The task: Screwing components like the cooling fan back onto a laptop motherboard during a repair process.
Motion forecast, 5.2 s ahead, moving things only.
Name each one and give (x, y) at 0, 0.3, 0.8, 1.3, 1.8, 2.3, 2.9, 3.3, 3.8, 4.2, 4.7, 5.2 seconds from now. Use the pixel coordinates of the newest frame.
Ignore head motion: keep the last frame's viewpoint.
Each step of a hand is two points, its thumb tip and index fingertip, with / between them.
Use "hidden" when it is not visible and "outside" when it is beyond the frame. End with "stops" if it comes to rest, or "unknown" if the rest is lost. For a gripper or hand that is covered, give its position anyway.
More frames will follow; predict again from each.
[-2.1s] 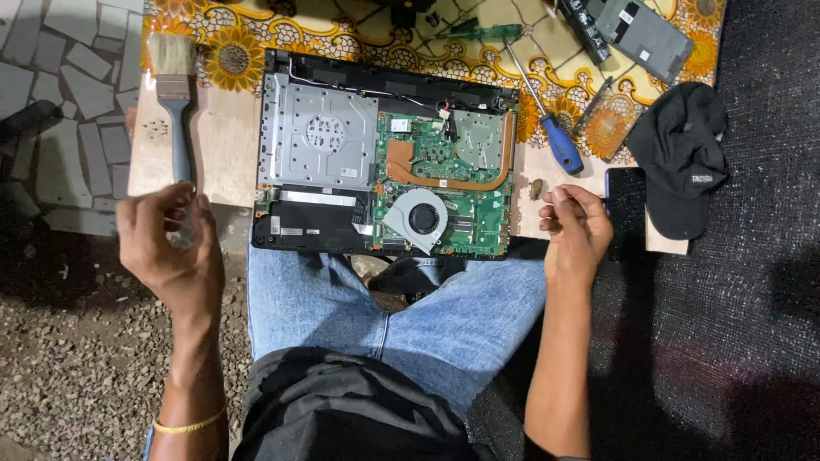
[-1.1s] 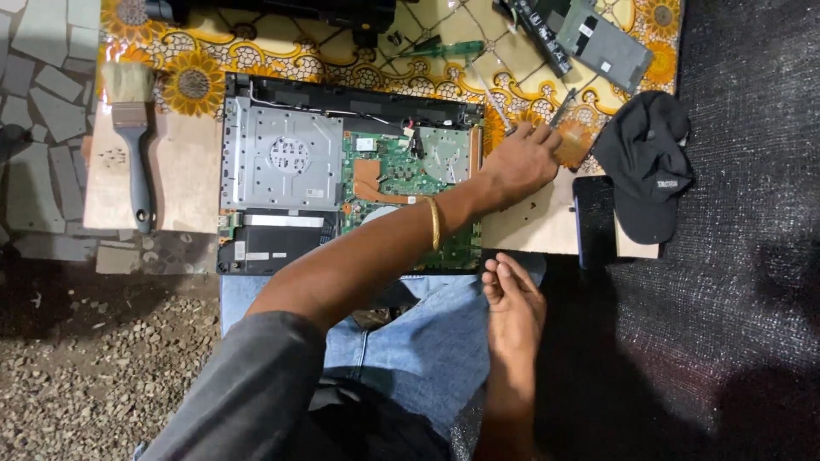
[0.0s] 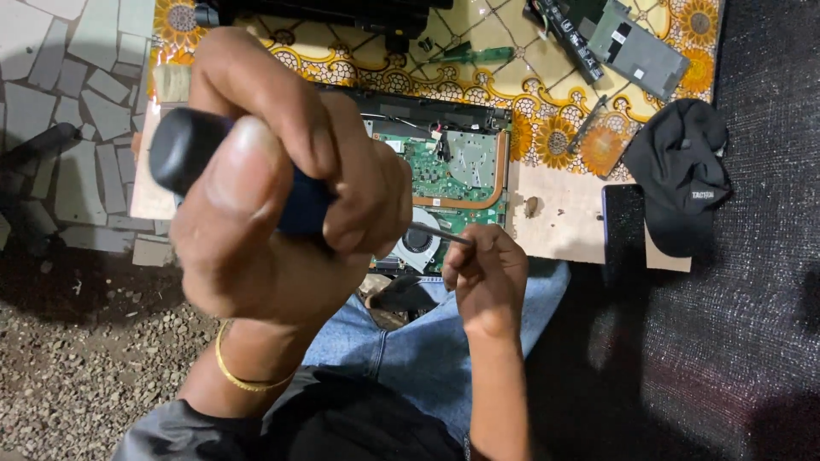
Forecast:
blue-handled screwdriver: (314, 205) (320, 211) (302, 219) (290, 208) (337, 100) (357, 76) (370, 72) (371, 72) (379, 76) (379, 77) (389, 83) (393, 86)
left hand: (265, 141)/(301, 145) (281, 158)/(314, 157) (252, 173)/(287, 166) (288, 208)/(305, 182) (356, 26)/(340, 60) (370, 11)/(368, 42) (387, 9)/(385, 48) (388, 11)/(385, 53) (402, 16)/(393, 44) (402, 18)/(396, 44) (421, 33)/(410, 49) (432, 36)/(415, 54)
right hand: (482, 235)/(467, 250) (484, 239)/(466, 248) (483, 241)/(466, 249) (488, 224)/(453, 233) (421, 159)/(423, 153) (405, 150)/(415, 157) (407, 155)/(415, 158) (407, 157)/(416, 160) (407, 155)/(416, 159) (407, 154)/(414, 159) (407, 154)/(416, 158) (411, 152)/(418, 150)

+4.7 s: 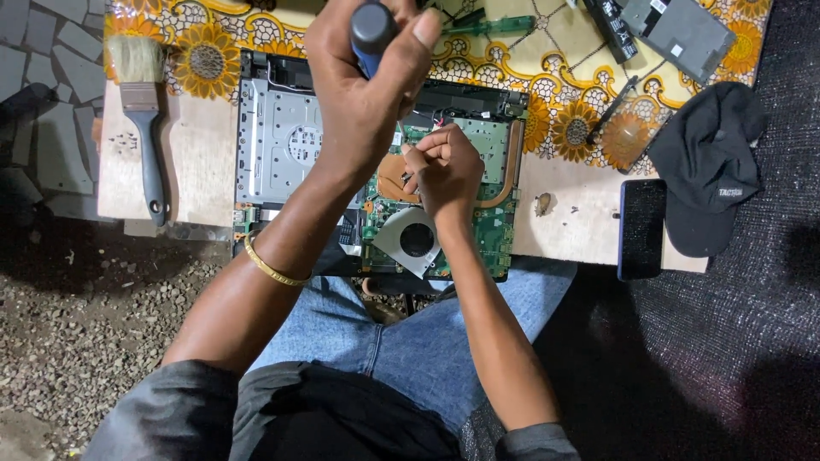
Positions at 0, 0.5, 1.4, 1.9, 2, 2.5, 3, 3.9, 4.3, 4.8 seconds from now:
blue-handled screwdriver: (384, 85) (390, 88) (387, 83) (392, 85) (391, 86) (387, 83) (391, 81) (385, 119) (374, 138) (368, 140)
left hand: (426, 27)/(411, 43) (441, 31)/(418, 49) (434, 25)/(419, 51) (444, 26)/(417, 57) (444, 28)/(418, 56) (435, 21)/(413, 53) (442, 16)/(415, 49) (404, 131)/(399, 71) (325, 161)/(382, 150) (347, 128)/(355, 132)
right hand: (407, 147)/(417, 151) (411, 144)/(420, 142) (409, 145)/(415, 142) (410, 145)/(407, 138) (410, 145)/(407, 139) (408, 145)/(407, 140) (409, 146)/(407, 138) (406, 144)/(406, 133) stops

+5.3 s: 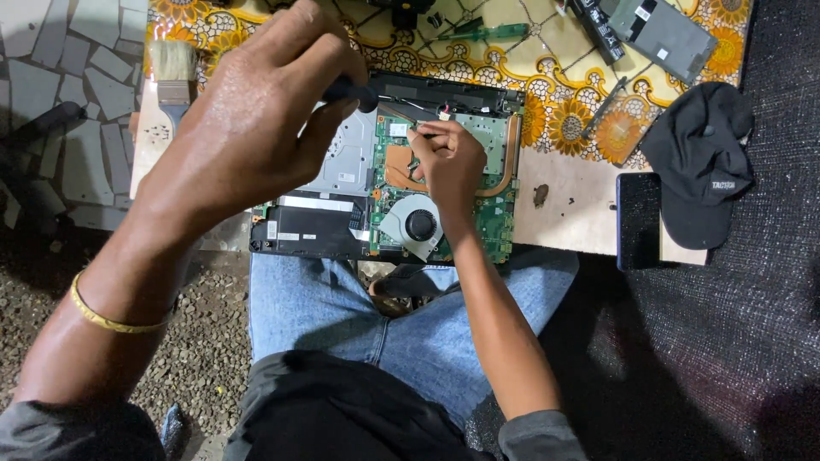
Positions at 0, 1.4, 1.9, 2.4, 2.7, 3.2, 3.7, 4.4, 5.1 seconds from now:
blue-handled screwdriver: (361, 97) (327, 93) (310, 99) (315, 117) (309, 128) (320, 129) (335, 125) (323, 138) (329, 157)
left hand: (354, 89)/(351, 83) (291, 73)/(289, 61) (257, 79)/(247, 71) (258, 108)/(252, 100) (249, 119)/(246, 112) (273, 127)/(263, 116) (295, 123)/(288, 109) (270, 139)/(267, 125) (281, 157)/(273, 142)
right hand: (411, 132)/(420, 127) (415, 132)/(415, 126) (432, 128)/(423, 125) (454, 127)/(437, 136) (454, 132)/(436, 135) (463, 116)/(464, 106) (462, 121)/(460, 111) (440, 127)/(442, 115) (500, 165)/(503, 157)

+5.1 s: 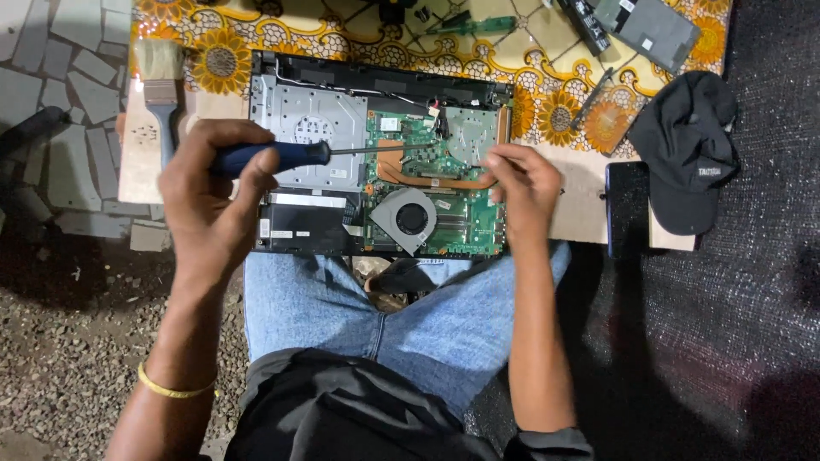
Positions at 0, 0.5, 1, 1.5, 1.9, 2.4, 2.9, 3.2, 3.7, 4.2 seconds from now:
blue-handled screwdriver: (320, 152) (301, 150) (303, 154) (367, 194) (368, 196) (379, 201) (395, 219) (389, 214) (369, 204) (288, 100)
left hand: (272, 154)/(264, 138) (245, 151)/(236, 139) (247, 157)/(238, 144) (310, 199)/(305, 179) (318, 199)/(307, 180) (341, 215)/(331, 194) (366, 256)/(355, 233) (358, 247)/(346, 226) (331, 232)/(319, 210) (235, 100)/(174, 65)
right hand: (491, 157)/(494, 149) (550, 189)/(554, 178) (553, 205)/(560, 200) (521, 198)/(513, 192) (503, 196)/(493, 196) (495, 188)/(486, 182) (497, 187)/(485, 178) (493, 185)/(481, 178) (500, 187)/(483, 178) (426, 136)/(434, 127)

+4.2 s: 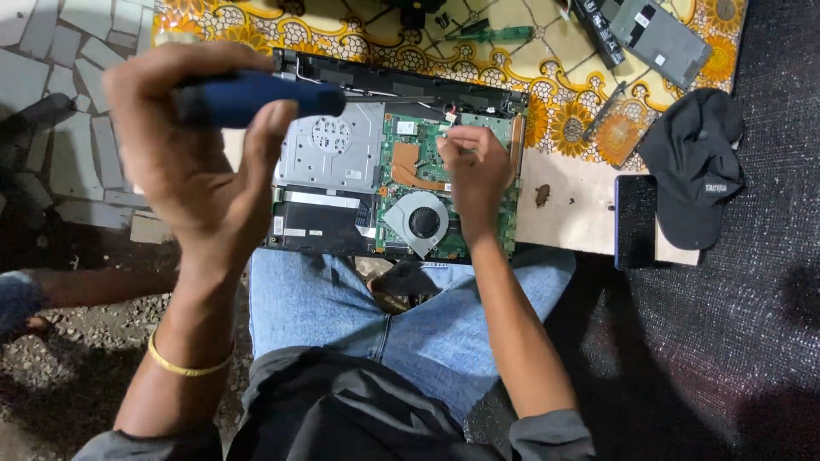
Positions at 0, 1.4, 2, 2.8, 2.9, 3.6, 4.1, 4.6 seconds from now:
blue-handled screwdriver: (327, 100) (385, 85) (435, 95) (392, 67) (377, 65) (322, 88) (319, 89) (431, 105)
left hand: (276, 98)/(220, 61) (396, 78)/(382, 38) (468, 92)/(485, 42) (386, 7)/outside outside (251, 45)/(249, 31) (248, 47)/(243, 35) (442, 93)/(477, 49)
right hand: (441, 140)/(449, 131) (417, 137)/(433, 128) (419, 135)/(432, 131) (427, 129)/(425, 126) stops

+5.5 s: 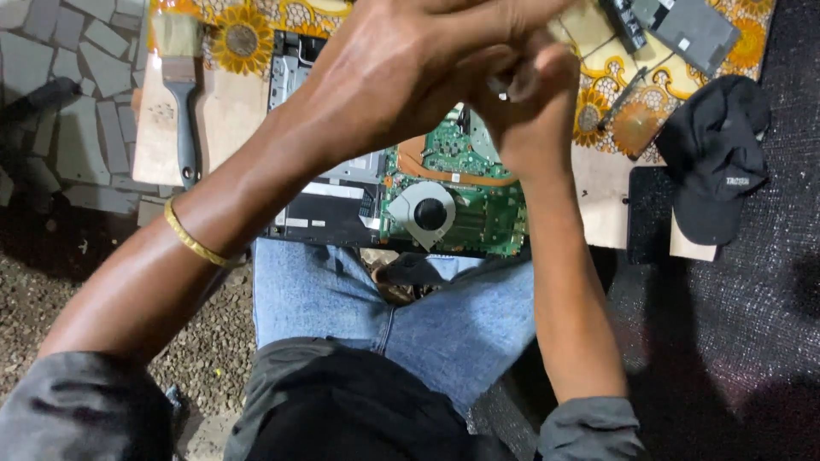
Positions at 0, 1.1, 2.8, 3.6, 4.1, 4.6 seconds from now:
blue-handled screwdriver: (509, 67) (500, 46) hidden (494, 9) (467, 49) hidden
left hand: (507, 41)/outside (527, 39)/outside (529, 35)/outside (514, 7)/outside (501, 25)/outside unknown
right hand: (457, 69)/(476, 43) (465, 59)/(468, 27) (490, 57)/(488, 77) (511, 26)/(510, 17) (458, 57)/(493, 49) (530, 166)/(555, 132)

